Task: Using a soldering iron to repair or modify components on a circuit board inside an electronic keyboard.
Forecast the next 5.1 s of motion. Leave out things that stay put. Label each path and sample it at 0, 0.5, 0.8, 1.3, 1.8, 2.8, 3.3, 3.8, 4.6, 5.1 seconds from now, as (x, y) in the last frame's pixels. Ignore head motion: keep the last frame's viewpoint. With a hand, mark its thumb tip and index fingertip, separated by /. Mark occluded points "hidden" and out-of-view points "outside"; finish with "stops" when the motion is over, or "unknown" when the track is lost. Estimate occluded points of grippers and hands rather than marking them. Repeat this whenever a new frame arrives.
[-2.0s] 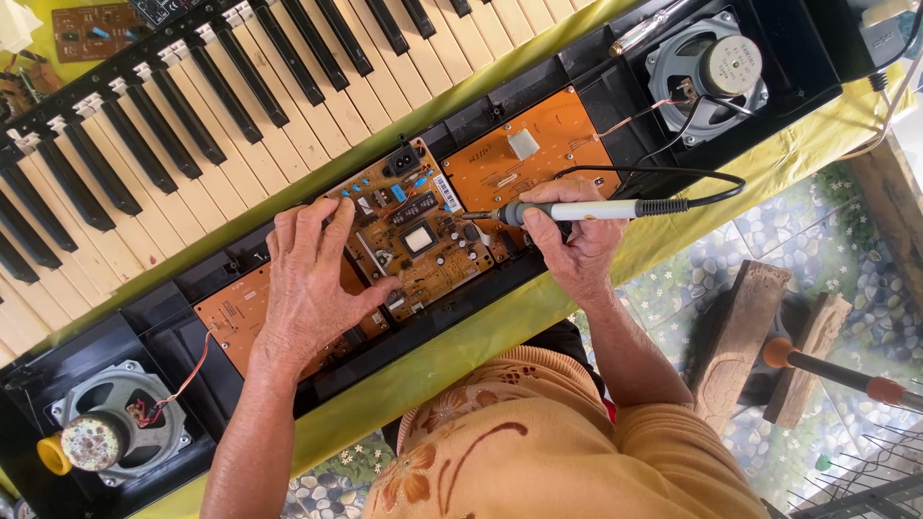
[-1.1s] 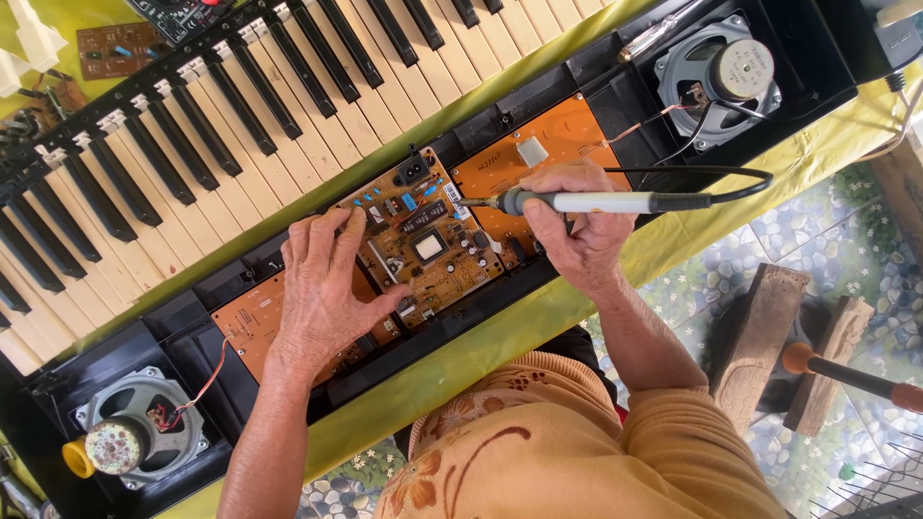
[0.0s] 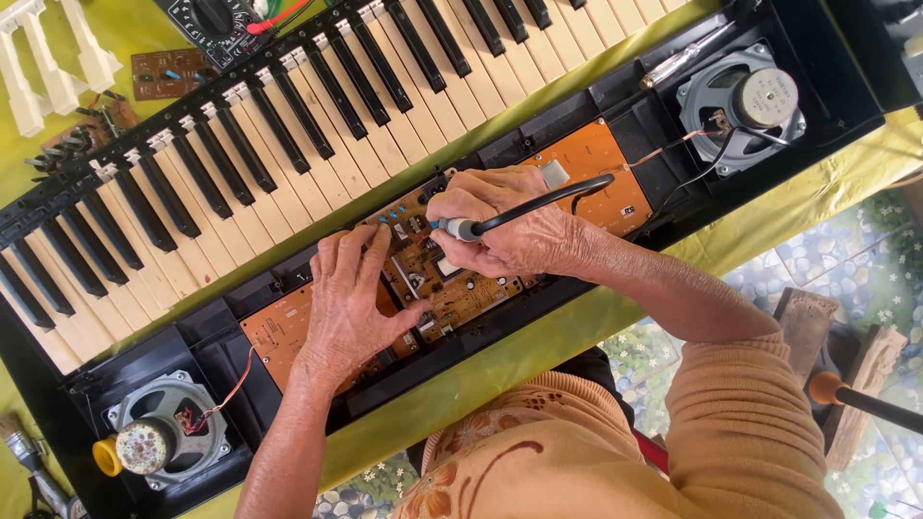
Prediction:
white and gray soldering iron: (457, 228) (425, 204) (467, 189) (483, 192) (468, 204) (464, 249) (458, 254) stops
left hand: (425, 306)/(390, 233) (424, 306)/(388, 233) (419, 307)/(385, 234) (419, 309)/(384, 236) (419, 309)/(386, 235) (420, 313)/(370, 245) stops
right hand: (436, 227)/(431, 216) (414, 215)/(405, 206) (429, 203)/(421, 190) (433, 205)/(430, 188) (423, 213)/(420, 199) (417, 254)/(410, 244) (415, 256)/(408, 247) stops

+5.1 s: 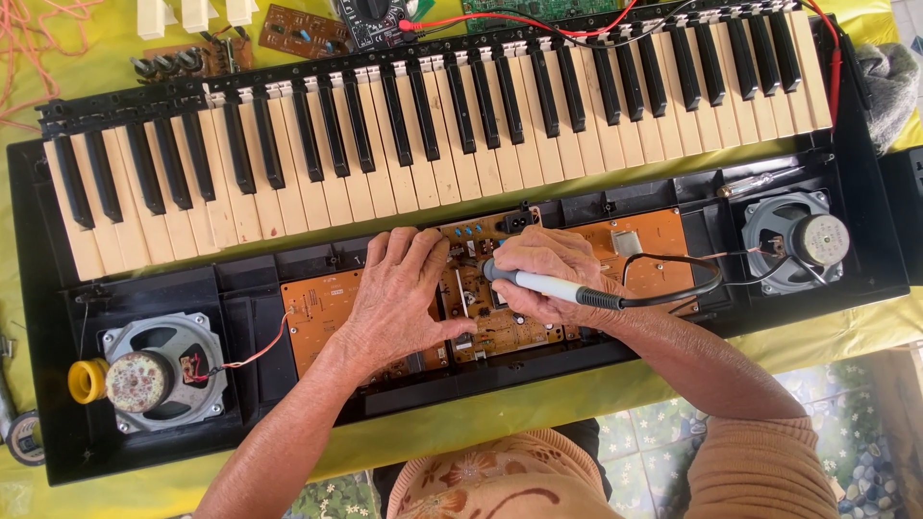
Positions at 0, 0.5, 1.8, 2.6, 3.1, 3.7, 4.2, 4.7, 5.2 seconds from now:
white and gray soldering iron: (542, 284) (564, 278) (546, 283) (548, 281) (547, 283) (546, 274) (543, 281) (547, 269) (547, 272)
right hand: (496, 276)/(496, 262) (523, 280)/(523, 260) (498, 283)/(497, 266) (500, 282)/(500, 264) (497, 279)/(498, 265) (501, 273)/(498, 261) (498, 284)/(491, 267) (502, 271)/(499, 258) (501, 275)/(499, 260)

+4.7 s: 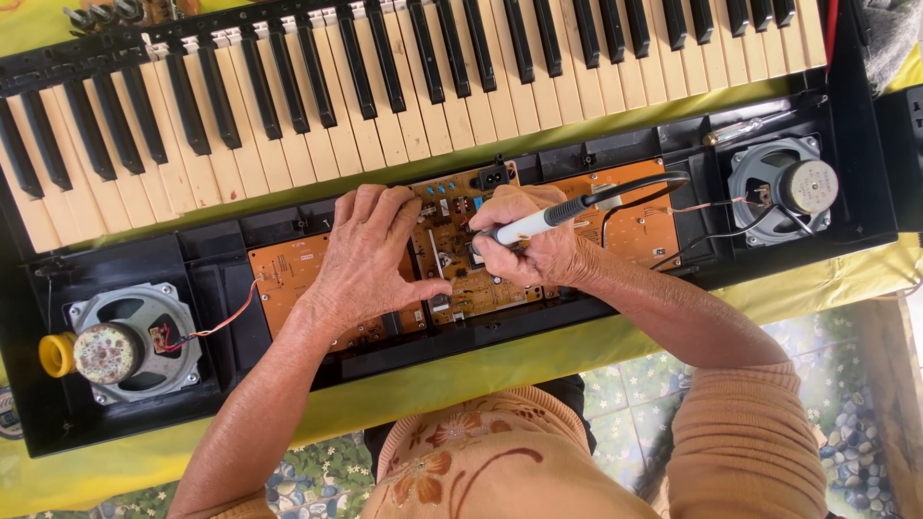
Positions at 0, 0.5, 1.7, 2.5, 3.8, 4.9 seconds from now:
white and gray soldering iron: (521, 228) (520, 231) (518, 228) (515, 259) (520, 289) (533, 269)
right hand: (475, 232)/(470, 218) (473, 236)/(470, 220) (475, 232)/(471, 219) (471, 264)/(474, 246) (488, 254)/(463, 269) (493, 246)/(483, 250)

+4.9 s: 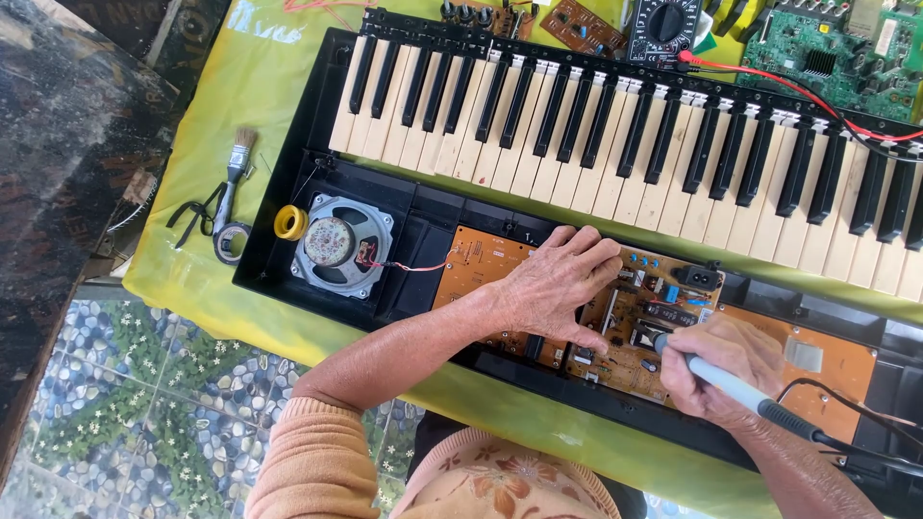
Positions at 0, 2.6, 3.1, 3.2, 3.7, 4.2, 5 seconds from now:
white and gray soldering iron: (721, 381) (721, 350) (726, 351) (722, 351) (723, 338) (725, 344) (697, 375)
right hand: (686, 338)/(678, 337) (683, 327)/(686, 323) (691, 336)/(681, 320) (682, 333)/(684, 323) (680, 320)/(688, 311) (673, 325)/(677, 312) (656, 350)/(654, 339)

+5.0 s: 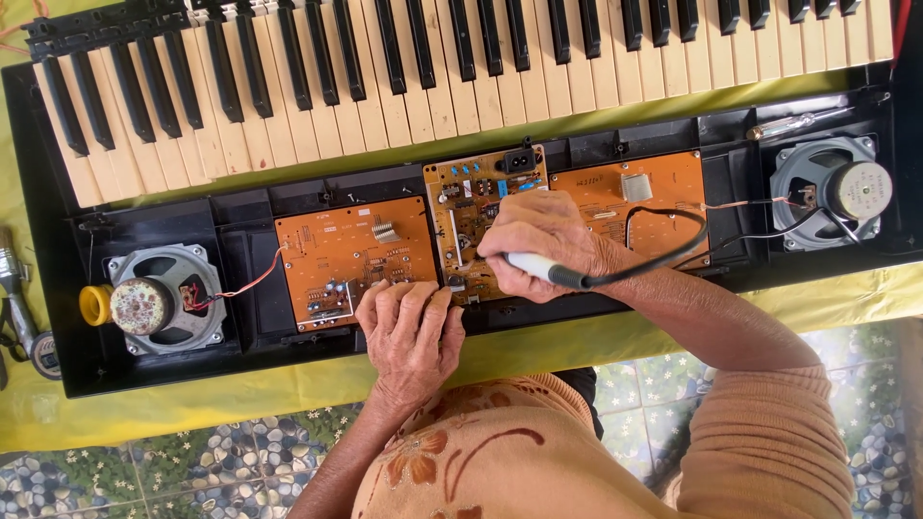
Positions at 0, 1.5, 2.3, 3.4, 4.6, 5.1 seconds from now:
white and gray soldering iron: (528, 264) (524, 250) (526, 246) (525, 240) (559, 207) (558, 211)
right hand: (485, 259)/(477, 250) (483, 246)/(479, 237) (475, 252)/(476, 242) (495, 228)/(486, 222) (514, 217)/(512, 206) (513, 211)/(510, 208)

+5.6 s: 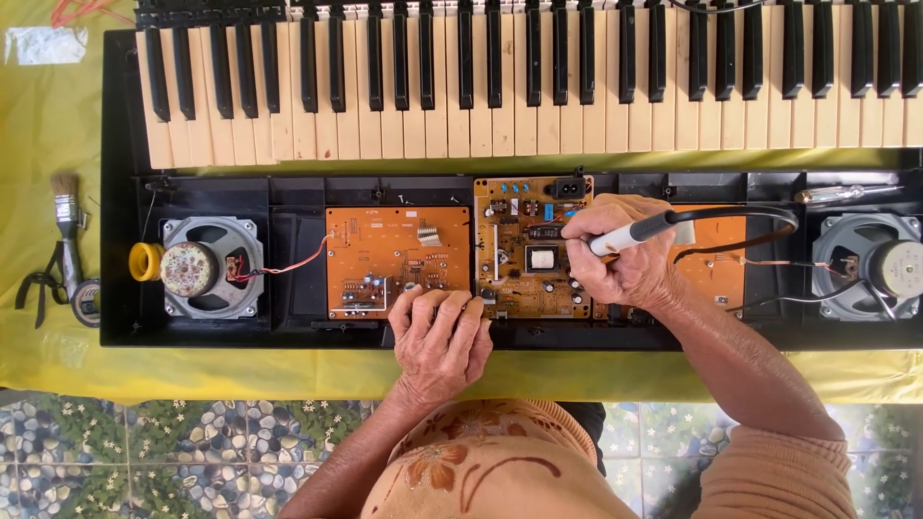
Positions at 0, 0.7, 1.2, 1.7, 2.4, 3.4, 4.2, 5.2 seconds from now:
white and gray soldering iron: (611, 241) (615, 244) (610, 246) (607, 246) (618, 247) (647, 217) (636, 217) (691, 238)
left hand: (484, 324)/(482, 303) (483, 323)/(481, 304) (483, 322)/(482, 302) (483, 321)/(482, 301) (493, 321)/(491, 279) (530, 309)/(518, 262) (525, 216)/(525, 229) (520, 222)/(529, 229)
right hand: (564, 228)/(574, 229) (564, 233)/(563, 226) (561, 235)/(563, 230) (557, 234)/(558, 228) (577, 226)/(574, 228) (587, 207)/(589, 205) (581, 208)/(585, 208) (618, 192)/(630, 221)

